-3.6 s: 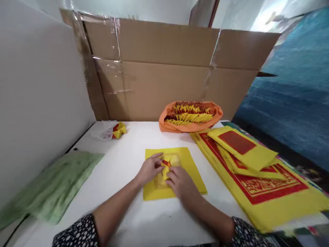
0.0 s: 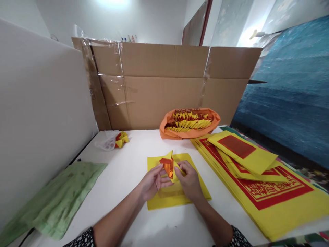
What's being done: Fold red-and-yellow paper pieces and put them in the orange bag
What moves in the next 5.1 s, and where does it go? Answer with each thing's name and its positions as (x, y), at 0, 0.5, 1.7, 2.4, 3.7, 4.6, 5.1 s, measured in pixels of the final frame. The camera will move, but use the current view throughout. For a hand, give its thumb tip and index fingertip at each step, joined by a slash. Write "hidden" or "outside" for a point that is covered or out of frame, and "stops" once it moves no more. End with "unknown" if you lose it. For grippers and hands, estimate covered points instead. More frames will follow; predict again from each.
left hand: (164, 164)/(170, 166) (167, 167)/(169, 171) (161, 162)/(162, 167) (170, 171)/(168, 162) (156, 165)/(160, 167) unknown
right hand: (176, 167)/(181, 176) (174, 169)/(174, 169) (172, 172)/(176, 177) (171, 172)/(174, 165) (175, 122)/(177, 119) unknown

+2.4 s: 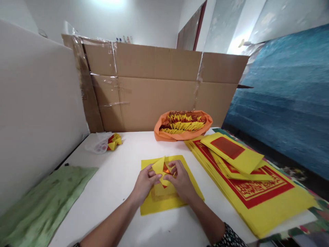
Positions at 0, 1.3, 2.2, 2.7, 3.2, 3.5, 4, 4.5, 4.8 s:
left hand: (164, 175)/(162, 165) (150, 169)/(154, 170) unknown
right hand: (166, 175)/(169, 168) (169, 124)/(172, 122) unknown

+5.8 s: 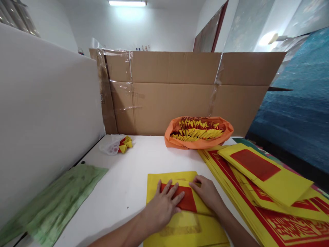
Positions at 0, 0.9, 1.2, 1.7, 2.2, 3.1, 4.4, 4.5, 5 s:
yellow paper sheet with red rectangle: (181, 198) (179, 196) (177, 197) (179, 195) (184, 191) (186, 191) (187, 193) (188, 188) (184, 187)
left hand: (180, 209)/(185, 193) (180, 238)/(183, 193) (163, 221)/(173, 198) (167, 211)/(174, 202) (155, 195)/(159, 190) (154, 189)/(161, 191) (173, 199)/(179, 189) (174, 197)/(180, 189) (167, 196)/(171, 198)
right hand: (192, 181)/(195, 186) (177, 239)/(178, 202) (188, 240)/(192, 202) (180, 204)/(171, 194) (173, 198)/(177, 207) (181, 194)/(173, 192) (188, 208)/(181, 201) (184, 195)/(180, 189) (196, 184)/(188, 179)

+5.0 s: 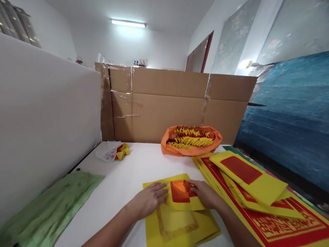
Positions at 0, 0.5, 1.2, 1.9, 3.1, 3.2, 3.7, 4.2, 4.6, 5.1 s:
yellow paper sheet with red rectangle: (180, 193) (182, 191) (183, 191) (182, 193) (173, 207) (173, 201) (171, 189) (174, 206) stops
left hand: (165, 201)/(169, 203) (162, 196)/(166, 185) (159, 184)/(164, 184) (167, 207)/(170, 194) (173, 221)/(178, 212) (172, 215)/(177, 207) (155, 198)/(169, 185) (156, 222)/(174, 197) (169, 200)/(172, 193) (168, 197)/(173, 201)
right hand: (192, 190)/(184, 185) (174, 196)/(179, 203) (178, 194)/(172, 192) (181, 208)/(173, 202) (188, 216)/(181, 215) (189, 206)/(182, 206) (183, 192)/(180, 198) (192, 205)/(187, 210) (188, 208)/(179, 201) (184, 212)/(179, 201)

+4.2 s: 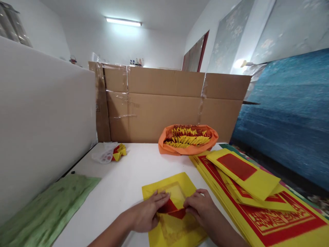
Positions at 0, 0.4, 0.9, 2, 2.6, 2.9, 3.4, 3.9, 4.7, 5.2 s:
yellow paper sheet with red rectangle: (172, 205) (174, 206) (173, 205) (171, 204) (171, 205) (171, 203) (178, 193) (172, 205) (172, 198) (172, 197)
left hand: (154, 223)/(172, 196) (167, 199)/(170, 193) (166, 197)/(171, 201) (167, 197)/(173, 200) (164, 207)/(170, 194) (175, 195)/(174, 195) (171, 188)/(172, 193) (172, 224)/(177, 200) (169, 203)/(166, 204) (169, 201)/(165, 203)
right hand: (189, 204)/(185, 209) (185, 207)/(177, 200) (182, 211)/(177, 200) (175, 233)/(173, 205) outside/(171, 213) outside/(169, 212) (192, 208)/(183, 195) (182, 223)/(176, 225) outside/(168, 218) outside/(169, 215)

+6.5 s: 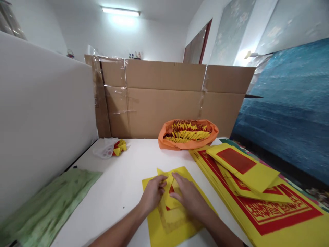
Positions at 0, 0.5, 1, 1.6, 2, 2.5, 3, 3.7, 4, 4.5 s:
yellow paper sheet with red rectangle: (169, 189) (168, 186) (171, 181) (170, 184) (168, 187) (172, 197) (171, 196) (172, 192) stops
left hand: (161, 192)/(168, 181) (165, 189)/(159, 168) (167, 188)/(169, 172) (166, 183)/(163, 185) (162, 183)/(165, 186) (166, 192)/(169, 195) (169, 207)/(169, 200) (168, 194)/(165, 194) stops
right hand: (173, 193)/(170, 175) (169, 181)/(167, 164) (173, 182)/(172, 183) (173, 174)/(175, 177) (176, 194)/(166, 196) (184, 221)/(168, 215) (179, 213)/(171, 213) (171, 221)/(168, 209) (168, 232)/(168, 204) (167, 234)/(168, 206)

